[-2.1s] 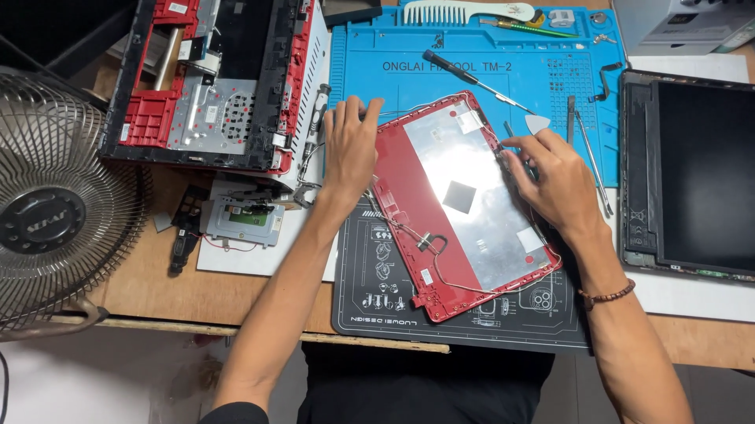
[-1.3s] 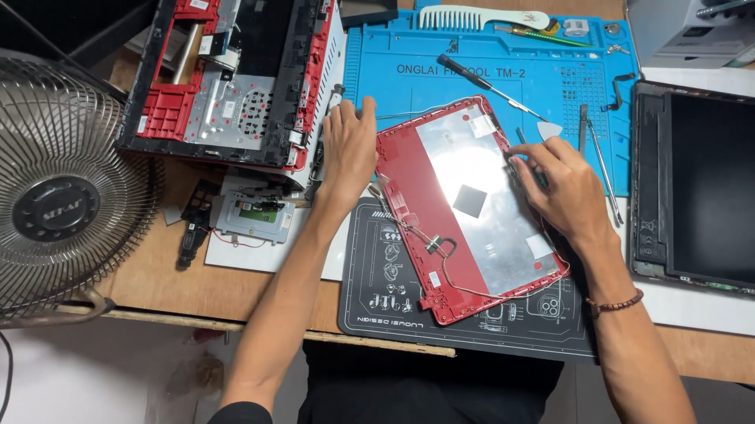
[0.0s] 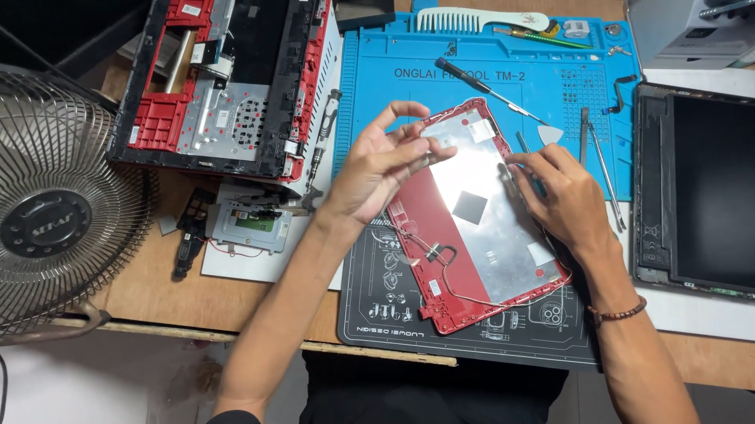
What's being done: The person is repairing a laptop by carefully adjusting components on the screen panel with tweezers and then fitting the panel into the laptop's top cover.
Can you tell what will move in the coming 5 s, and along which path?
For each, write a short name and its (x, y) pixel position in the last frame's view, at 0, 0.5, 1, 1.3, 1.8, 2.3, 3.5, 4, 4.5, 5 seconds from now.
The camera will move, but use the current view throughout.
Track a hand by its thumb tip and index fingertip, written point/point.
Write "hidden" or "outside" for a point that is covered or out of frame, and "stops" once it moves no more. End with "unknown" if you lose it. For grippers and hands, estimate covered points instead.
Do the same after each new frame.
left hand: (426, 143)/(426, 109) (417, 146)/(425, 140) (411, 145)/(411, 145) (412, 148)/(411, 149) (412, 148)/(410, 148) (469, 206)/(466, 185) (415, 187)/(446, 183) (412, 166)/(422, 161) (405, 238)/(398, 217) (391, 233)/(379, 205)
right hand: (514, 167)/(510, 162) (513, 170)/(509, 167) (446, 249)/(436, 241) (439, 265)/(441, 257) (453, 227)/(451, 216) (509, 173)/(506, 171) (560, 147)/(551, 159) (534, 154)/(537, 163) (519, 167)/(526, 164) (506, 174)/(524, 168)

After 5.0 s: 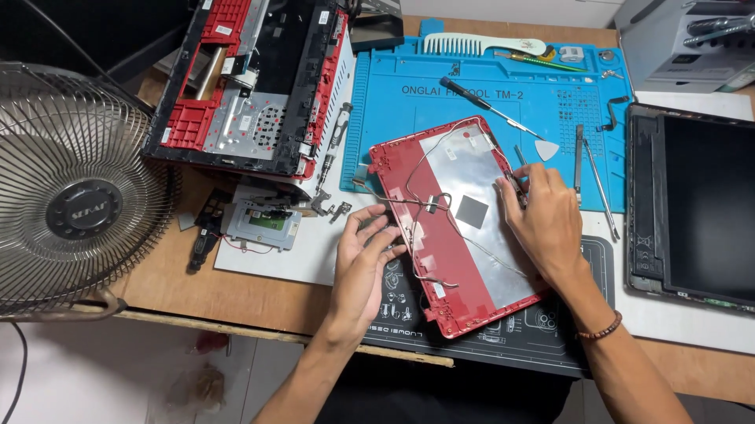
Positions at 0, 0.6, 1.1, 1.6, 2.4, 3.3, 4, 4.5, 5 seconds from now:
red laptop lid with cables: (464, 225) (462, 228) (515, 217) (689, 221) (704, 209) (695, 213) (658, 220) (652, 209) (674, 216)
left hand: (393, 230)/(383, 205) (396, 215)/(376, 182) (444, 195)/(430, 159) (615, 177)/(618, 157) (682, 194)/(663, 155) (655, 196)/(648, 173) (611, 193)/(611, 176) (600, 182)/(604, 170) (619, 190)/(624, 177)
right hand: (504, 182)/(521, 177) (501, 181)/(515, 173) (588, 198)/(596, 178) (753, 229)/outside (752, 218)/outside (754, 211)/outside (746, 229)/outside outside outside

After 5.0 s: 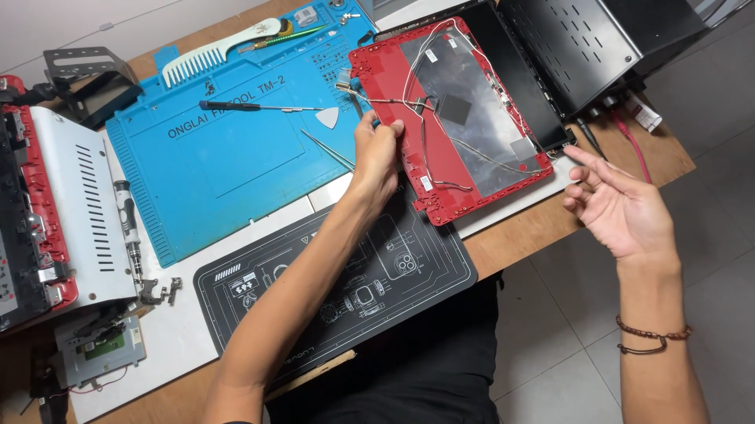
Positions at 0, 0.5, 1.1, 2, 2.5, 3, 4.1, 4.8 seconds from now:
red laptop lid with cables: (448, 120) (451, 119) (455, 115) (338, 160) (287, 176) (246, 206) (256, 167) (331, 275)
LCD screen panel: (517, 77) (517, 77) (494, 70) (440, 77) (241, 166) (234, 206) (217, 266) (192, 277)
black screen bezel: (12, 224) (12, 224) (12, 224) (12, 224) (12, 224) (12, 224) outside outside
left hand: (397, 123)/(395, 109) (399, 123)/(395, 109) (393, 121)/(391, 108) (270, 166)/(271, 144) (233, 158)/(244, 155) (225, 168)/(230, 164) (171, 234)/(179, 223) (157, 242)/(173, 220)
right hand: (598, 163)/(569, 148) (602, 154)/(569, 144) (606, 138)/(585, 137) (575, 138)/(580, 131) (454, 198)/(449, 159) (378, 242)/(371, 186) outside/(41, 220) outside

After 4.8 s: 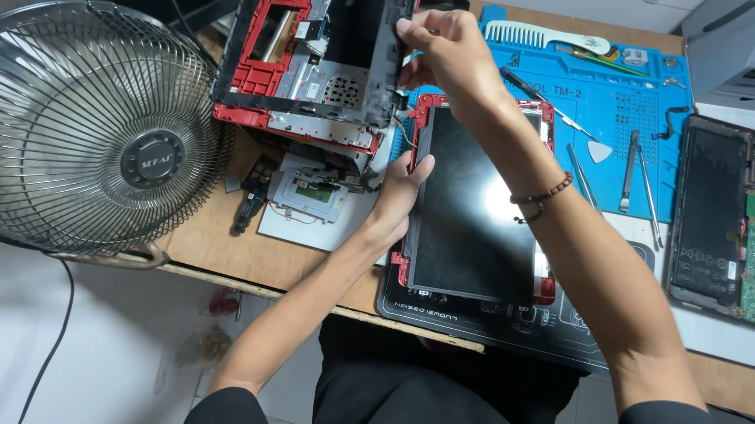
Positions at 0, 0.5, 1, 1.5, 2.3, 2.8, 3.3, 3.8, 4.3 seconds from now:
red laptop lid with cables: (544, 283) (547, 249) (577, 183) (474, 116) (424, 269) (389, 277) (390, 276) (362, 248) (269, 196)
LCD screen panel: (474, 206) (475, 200) (510, 189) (526, 201) (512, 214) (474, 218) (483, 221) (457, 217) (376, 107)
black screen bezel: (301, 108) (447, 231) (515, 290) (517, 298) (499, 302) (469, 306) (473, 308) (453, 285) (369, 197)
red keyboard palmrest: (313, 68) (313, 68) (313, 68) (313, 68) (313, 68) (318, 65) (364, 57) (541, 88) (593, 88)
left hand: (433, 155)/(437, 144) (430, 154)/(418, 145) (436, 146)/(432, 141) (457, 148)/(449, 143) (466, 166)/(467, 147) (427, 172)/(424, 155) (435, 163)/(431, 137) (420, 120)/(392, 94) (329, 44)/(316, 36)
right hand: (398, 25)/(399, 44) (528, 141)/(532, 160) (597, 212)/(595, 219) (599, 223)/(610, 200) (504, 134)/(494, 110) (362, 107)/(387, 108) (437, 80)/(460, 83) (678, 91)/(640, 68) (721, 102)/(687, 73)

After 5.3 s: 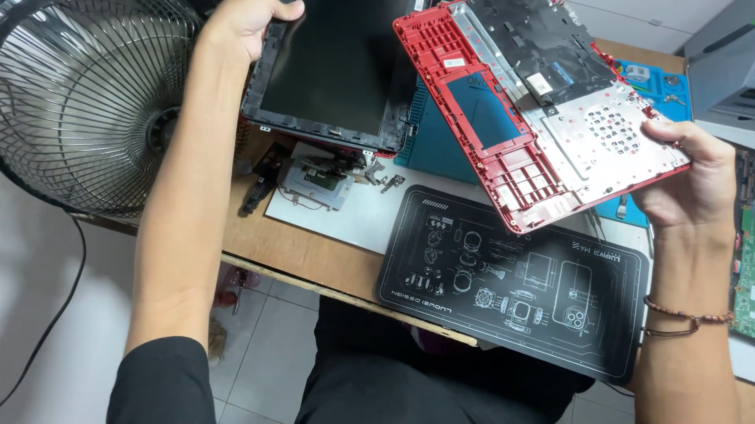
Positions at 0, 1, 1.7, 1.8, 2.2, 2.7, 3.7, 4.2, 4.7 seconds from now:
red laptop lid with cables: (354, 150) (361, 131) stops
red keyboard palmrest: (537, 106) (555, 187) (507, 260) (507, 254) (501, 243) (501, 238) (521, 213) (510, 210) (510, 210)
teal metal tweezers: (588, 189) (588, 189) (588, 189) (588, 189) (592, 165) (639, 123) (609, 152) (604, 156) (604, 156)
right hand: (647, 128)/(615, 105) (666, 191)/(632, 171) (598, 237)/(577, 226) (597, 216)/(579, 209) (578, 192)/(589, 178) (635, 143)/(636, 133) (604, 167)/(614, 151) (508, 169)/(508, 156) (365, 203)/(355, 206)

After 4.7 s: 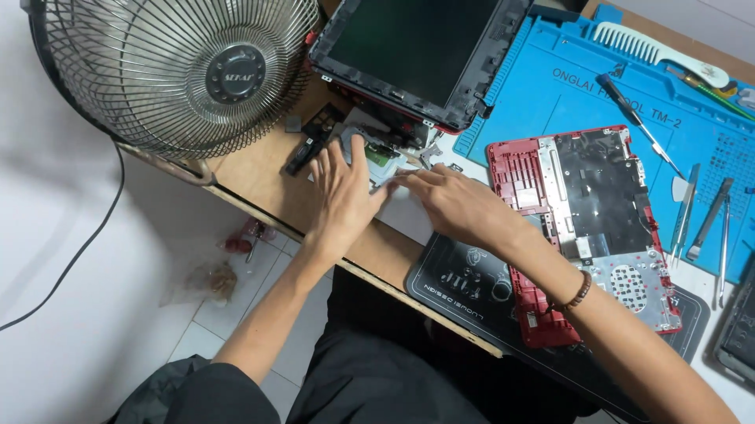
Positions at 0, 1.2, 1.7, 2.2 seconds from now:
red keyboard palmrest: (580, 236) (585, 232) (592, 234) (603, 214)
touchpad module: (373, 159) (631, 192) (654, 213) (671, 209)
left hand: (394, 188)/(360, 141) (533, 239)/(514, 209) (522, 208)/(497, 175) (572, 153)/(540, 142)
right hand: (422, 194)/(408, 194) (651, 195)/(637, 205) (684, 217)/(663, 218) (701, 218)/(683, 218)

